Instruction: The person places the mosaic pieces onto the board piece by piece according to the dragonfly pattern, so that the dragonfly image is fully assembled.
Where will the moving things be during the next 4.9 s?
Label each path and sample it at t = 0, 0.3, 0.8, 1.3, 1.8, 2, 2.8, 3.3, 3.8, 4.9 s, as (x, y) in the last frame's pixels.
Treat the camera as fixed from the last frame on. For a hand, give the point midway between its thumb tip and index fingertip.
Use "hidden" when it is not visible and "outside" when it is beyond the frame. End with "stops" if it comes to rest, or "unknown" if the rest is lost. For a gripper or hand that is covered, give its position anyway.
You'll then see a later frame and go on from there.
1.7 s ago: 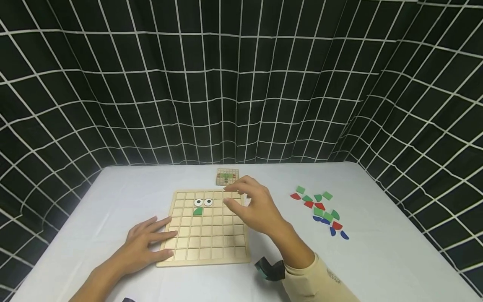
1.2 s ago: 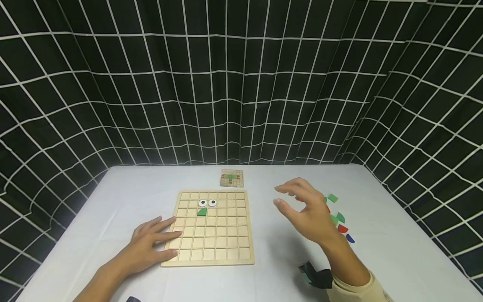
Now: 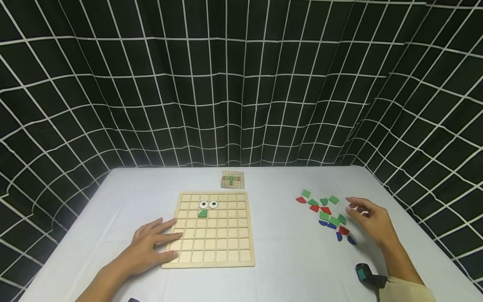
green quarter-circle mosaic piece: (342, 219) (342, 219) (346, 218) (346, 218) (347, 218) (350, 213) (336, 194) (297, 191) (255, 189) (213, 200)
right hand: (352, 205) (351, 211) (352, 219) (351, 219) (349, 220) (353, 213) (334, 193) (296, 191) (254, 189) (212, 200)

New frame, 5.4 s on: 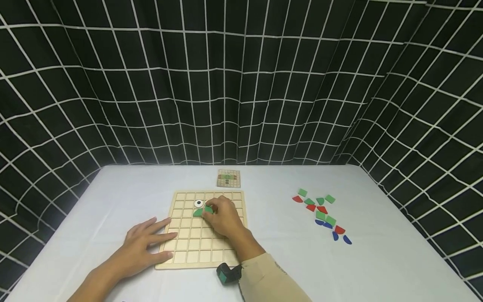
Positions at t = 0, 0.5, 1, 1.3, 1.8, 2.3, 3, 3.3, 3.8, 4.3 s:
right hand: (208, 209) (209, 211) (218, 193) (231, 183) (272, 182) (313, 174) (313, 180) (312, 189) (314, 196) (312, 197)

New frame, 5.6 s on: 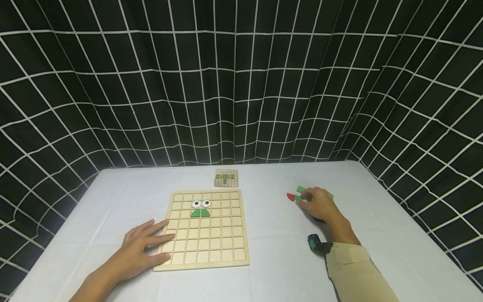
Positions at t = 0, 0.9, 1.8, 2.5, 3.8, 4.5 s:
green quarter-circle mosaic piece: (299, 198) (293, 182) (233, 195) (200, 206) (194, 222) (195, 223)
right hand: (305, 199) (300, 186) (239, 198) (206, 209) (200, 224) (199, 216)

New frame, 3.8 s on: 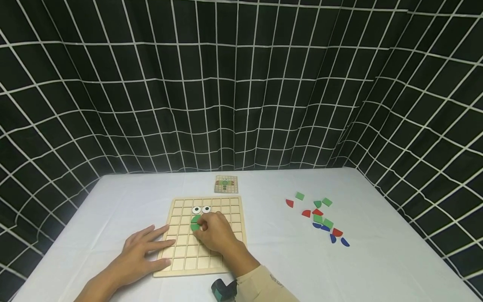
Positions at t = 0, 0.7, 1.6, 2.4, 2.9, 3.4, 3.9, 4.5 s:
right hand: (200, 229) (200, 221) (233, 205) (296, 178) (324, 172) (333, 178) (331, 191) (324, 200)

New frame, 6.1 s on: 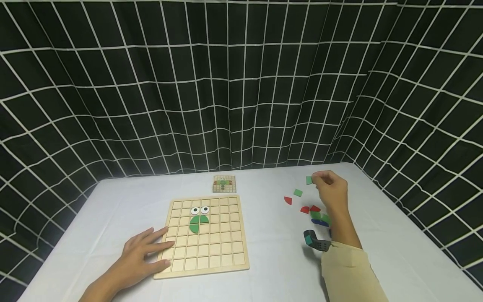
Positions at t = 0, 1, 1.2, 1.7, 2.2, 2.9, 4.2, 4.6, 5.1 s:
green quarter-circle mosaic piece: (309, 180) (277, 178) (270, 181) (246, 191) (227, 199) (208, 213) (202, 227) stops
right hand: (320, 175) (287, 172) (279, 175) (255, 185) (234, 193) (216, 208) (208, 223) (210, 221) (210, 219)

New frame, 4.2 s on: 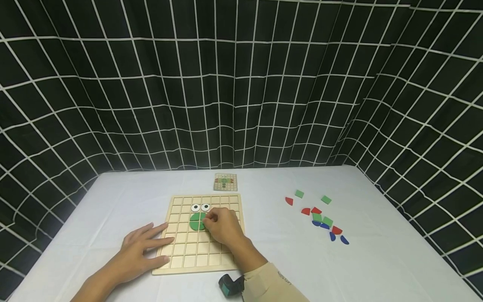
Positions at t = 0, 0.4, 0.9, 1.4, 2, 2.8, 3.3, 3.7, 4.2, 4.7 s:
right hand: (209, 221) (211, 220) (211, 217) (217, 199) (257, 183) (301, 164) (306, 170) (307, 183) (306, 193) (308, 190)

